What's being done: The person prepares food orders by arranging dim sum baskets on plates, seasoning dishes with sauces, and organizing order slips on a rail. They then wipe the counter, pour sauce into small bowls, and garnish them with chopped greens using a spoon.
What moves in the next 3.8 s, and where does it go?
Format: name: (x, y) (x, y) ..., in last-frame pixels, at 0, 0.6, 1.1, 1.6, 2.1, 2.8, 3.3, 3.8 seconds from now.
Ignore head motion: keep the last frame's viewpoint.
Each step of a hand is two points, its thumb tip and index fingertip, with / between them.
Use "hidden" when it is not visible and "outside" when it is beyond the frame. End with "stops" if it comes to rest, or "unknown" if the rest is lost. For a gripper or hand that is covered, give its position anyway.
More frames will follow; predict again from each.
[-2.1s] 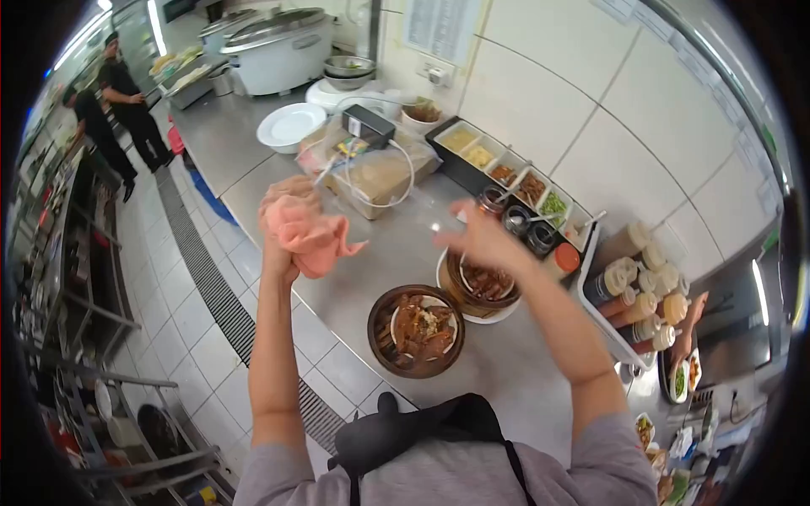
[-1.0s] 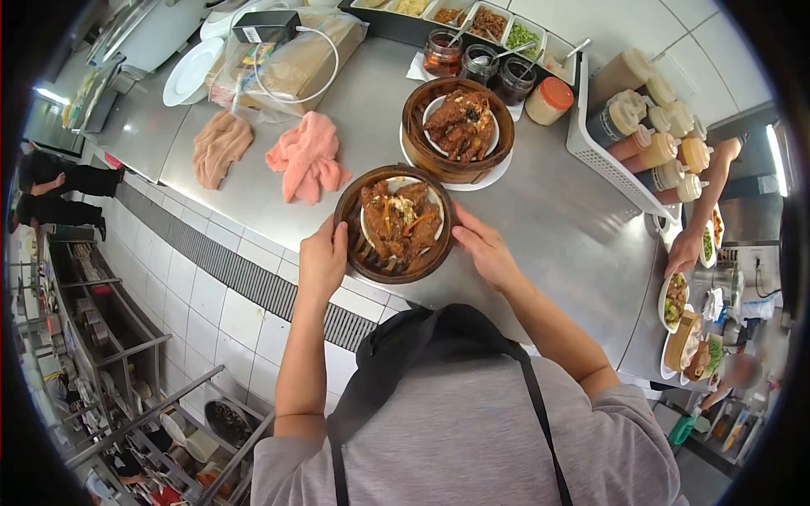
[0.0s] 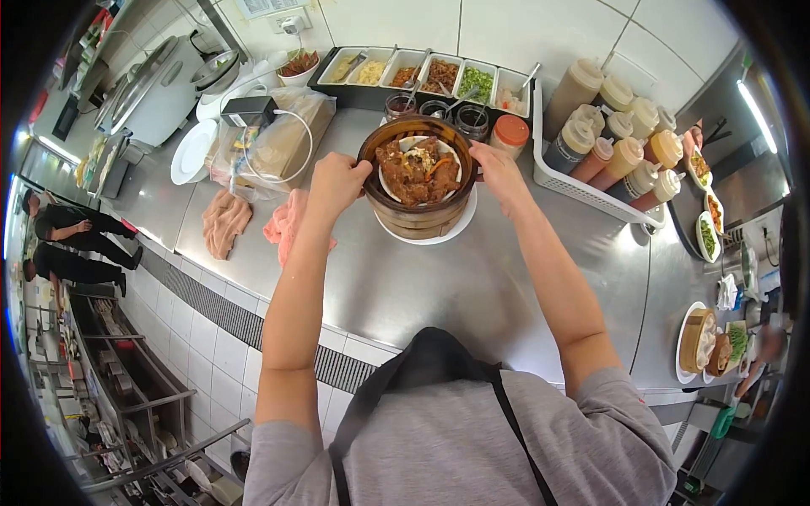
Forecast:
dark bamboo steamer of chicken feet: (418, 166) (425, 164) (456, 187) (612, 285) (691, 311) (696, 287) (703, 278) (703, 278)
stacked bamboo steamers on white plate: (421, 218) (421, 218) (450, 239) (572, 317) (659, 337) (666, 310) (675, 289) (675, 289)
bamboo steamer of white dumplings on plate: (696, 342) (696, 342) (696, 342) (696, 342) (696, 342) (713, 304) stops
small steamer with bowl of pork on plate: (720, 353) (720, 353) (720, 353) (720, 353) (720, 353) (720, 353) (710, 353) (704, 369)
left hand: (366, 161)/(361, 180) (371, 158)/(364, 170) (399, 178)/(410, 196) (589, 280)/(573, 275) (689, 303)/(664, 298) (700, 254)/(678, 250) (713, 365)/(715, 357) (696, 363)/(697, 351)
right hand: (473, 146)/(465, 146) (488, 149)/(485, 154) (524, 187)/(506, 193) (652, 296)/(635, 285) (706, 387)/(710, 385) (705, 339)/(705, 334) (718, 378)/(718, 375) (703, 397)/(706, 388)

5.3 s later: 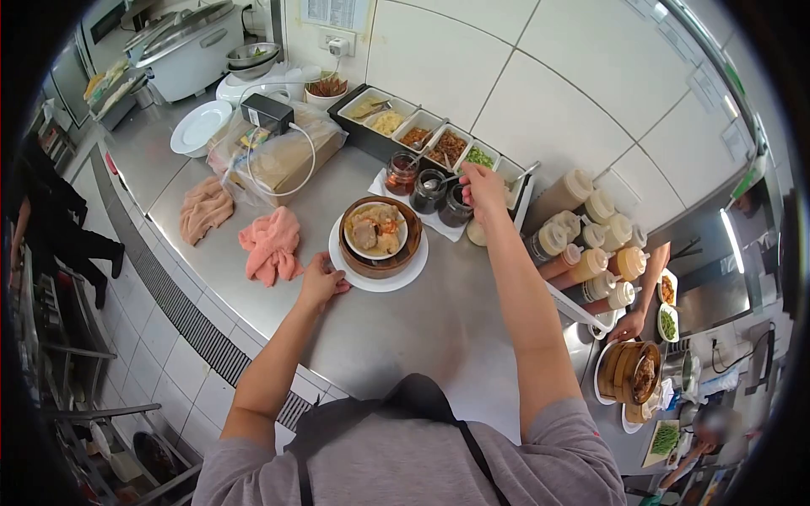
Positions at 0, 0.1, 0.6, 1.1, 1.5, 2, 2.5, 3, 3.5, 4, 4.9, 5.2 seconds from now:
small steamer with bowl of pork on plate: (378, 237) (378, 231) (387, 231) (386, 231) (387, 231) (386, 231) (385, 230) (396, 231) (410, 248) (427, 280) (420, 279) (419, 279)
metal condiment spoon: (453, 178) (440, 175) (451, 183) (442, 182) (452, 186) (440, 191) (423, 208) (443, 183) (446, 185) stops
squeeze bottle of dark sauce: (544, 244) (544, 244) (544, 244) (544, 244) (544, 244) (544, 244) (544, 244) (544, 244) (544, 244) (538, 236) (504, 261) (497, 266)
left hand: (344, 273)/(334, 254) (344, 267)/(335, 251) (354, 269)/(346, 254) (354, 270)/(346, 254) (355, 270)/(347, 254) (355, 269)/(346, 254) (355, 270)/(346, 254) (354, 266)/(343, 243) (357, 272)/(349, 249) (378, 300)/(371, 272) (373, 289)/(372, 277) (372, 289)/(372, 278)
right hand: (464, 164)/(460, 166) (452, 162)/(447, 166) (473, 178)/(464, 180) (449, 172)/(443, 175) (476, 186)/(467, 186) (474, 191)/(463, 190) (455, 199)/(443, 202) (447, 176)/(471, 170) (569, 275)/(592, 265) (517, 238)/(548, 233) (488, 268)/(482, 245) (485, 271)/(472, 248)

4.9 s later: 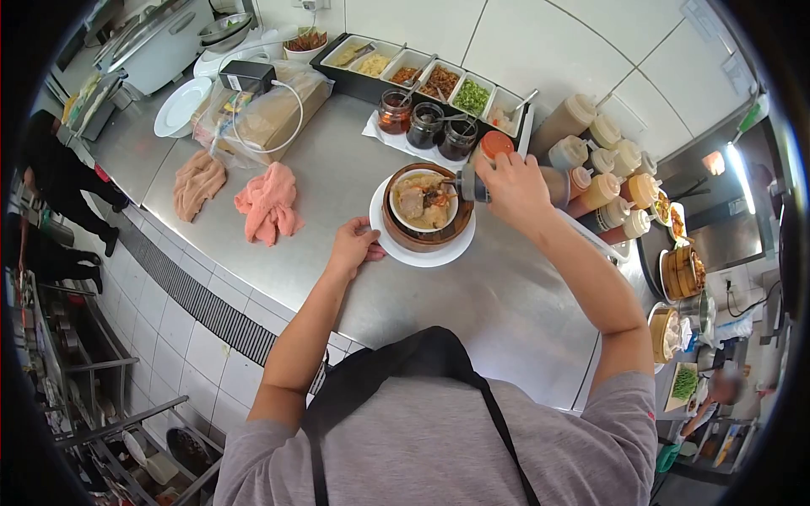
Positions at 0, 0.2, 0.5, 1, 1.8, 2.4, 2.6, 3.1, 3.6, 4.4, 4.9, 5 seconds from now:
pink cloth: (268, 202) (268, 202) (268, 202) (268, 202) (268, 202) (451, 276) (474, 201) (469, 223) stops
small steamer with bowl of pork on plate: (425, 207) (424, 207) (419, 206) (410, 205) (397, 203) (397, 203) (397, 203) (382, 181) (372, 153) (372, 158) stops
metal chili oil spoon: (409, 95) (409, 95) (409, 95) (409, 95) (409, 95) (409, 95) (409, 95) (409, 95) (401, 89) (396, 92) (392, 80) (393, 94)
squeeze bottle of dark sauce: (513, 187) (506, 192) (512, 181) (506, 216) (558, 161) (553, 169) stops
right hand: (497, 194)/(488, 170) (494, 197)/(478, 173) (499, 185)/(490, 168) (496, 221)/(505, 181) (536, 161)/(585, 138) (447, 280)/(451, 250) (474, 209)/(475, 177) (441, 102)/(449, 99) (400, 72)/(405, 79) (410, 60)/(407, 69) (402, 58)/(401, 64) (412, 66)/(409, 74)

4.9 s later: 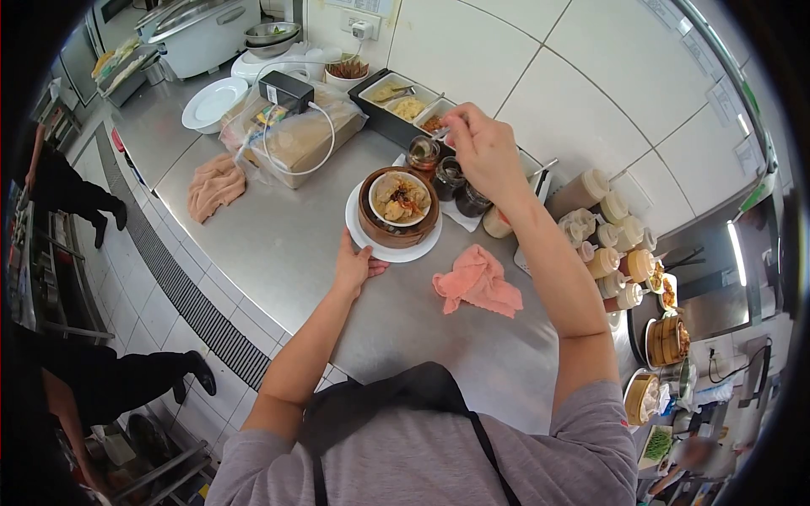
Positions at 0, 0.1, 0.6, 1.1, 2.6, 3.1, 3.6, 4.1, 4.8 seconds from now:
pink cloth: (477, 281) (477, 281) (477, 281) (477, 281) (419, 324) (435, 373) (573, 427) (603, 439) (602, 436)
small steamer with bowl of pork on plate: (397, 207) (397, 208) (381, 217) (377, 224) (388, 237) (422, 273) (486, 329) (557, 372) (593, 379)
left hand: (368, 248)/(350, 227) (368, 248)/(350, 227) (330, 220)/(332, 203) (324, 229)/(324, 217) (335, 245)/(338, 229) (362, 290)/(365, 265) (431, 348)/(427, 322) (518, 388)/(514, 366) (564, 402)/(567, 387)
right hand: (451, 121)/(447, 126) (457, 129)/(451, 134) (451, 120)/(451, 123) (457, 220)/(457, 216) (392, 316)/(401, 286) (405, 386)/(395, 372) (556, 422)/(564, 408) (598, 434)/(606, 423) (596, 434)/(606, 423)

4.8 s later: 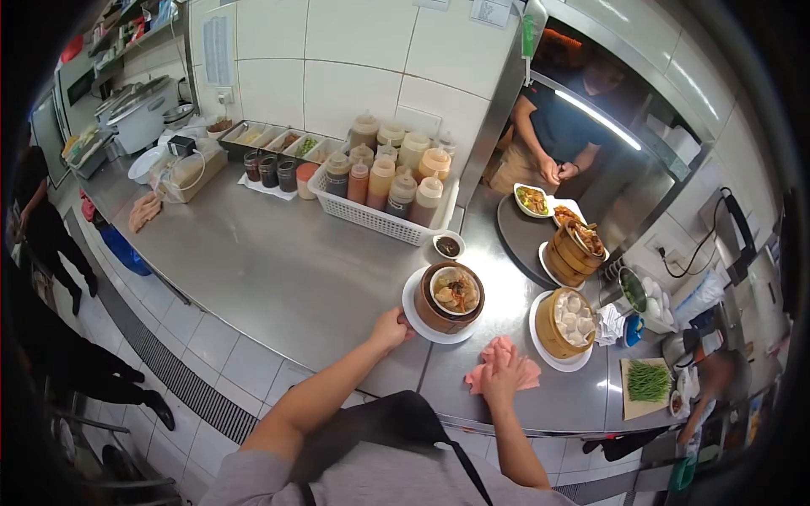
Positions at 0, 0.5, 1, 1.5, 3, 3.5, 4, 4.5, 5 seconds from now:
pink cloth: (502, 368) (352, 335) (200, 254) (194, 230) stops
small steamer with bowl of pork on plate: (447, 297) (464, 299) stops
wooden clothespin: hidden hidden hidden (138, 256) (424, 275) stops
white paper order slip: outside outside outside outside outside outside (538, 73) (603, 365) (623, 326)
white paper order slip: (490, 11) (490, 11) (490, 11) (490, 11) (490, 11) (490, 11) (538, 84) (566, 345) (594, 384)
left hand: (407, 323)/(409, 309) (251, 316)/(254, 310) (144, 268)/(149, 269) (141, 264)/(144, 265) (398, 96)/(397, 93) outside/(439, 1) (518, 69)/(519, 77) (556, 355)/(553, 333) (586, 396)/(588, 385)
right hand: (490, 366)/(498, 348) (322, 333)/(325, 307) (184, 264)/(183, 248) (175, 241)/(178, 220) (497, 370)/(488, 375) (490, 365)/(492, 360) (506, 364)/(509, 360) (605, 351)/(608, 346) (620, 318)/(622, 314)

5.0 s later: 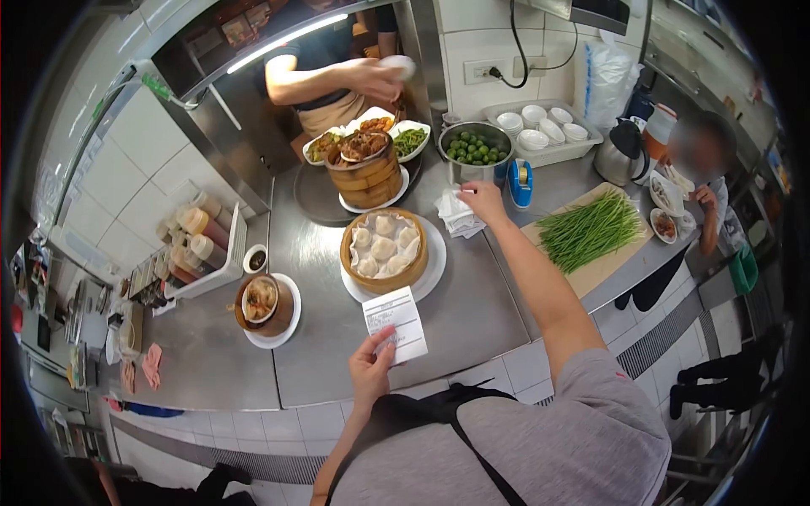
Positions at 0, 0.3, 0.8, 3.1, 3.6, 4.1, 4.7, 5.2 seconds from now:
white paper order slip: (395, 325) (421, 303) (460, 208) hidden hidden hidden hidden hidden
white paper order slip: (95, 146) (95, 146) (95, 146) (95, 146) (95, 146) (100, 135) (110, 120) (110, 120)
white paper order slip: (85, 164) (85, 164) (85, 164) (85, 164) (85, 164) (85, 164) (86, 164) (111, 126)
left hand: (392, 345)/(392, 328) (424, 329)/(413, 303) (420, 354)/(404, 330) unknown
right hand: (457, 195)/(463, 186) (436, 285)/(435, 256) (462, 209)/(469, 195) unknown

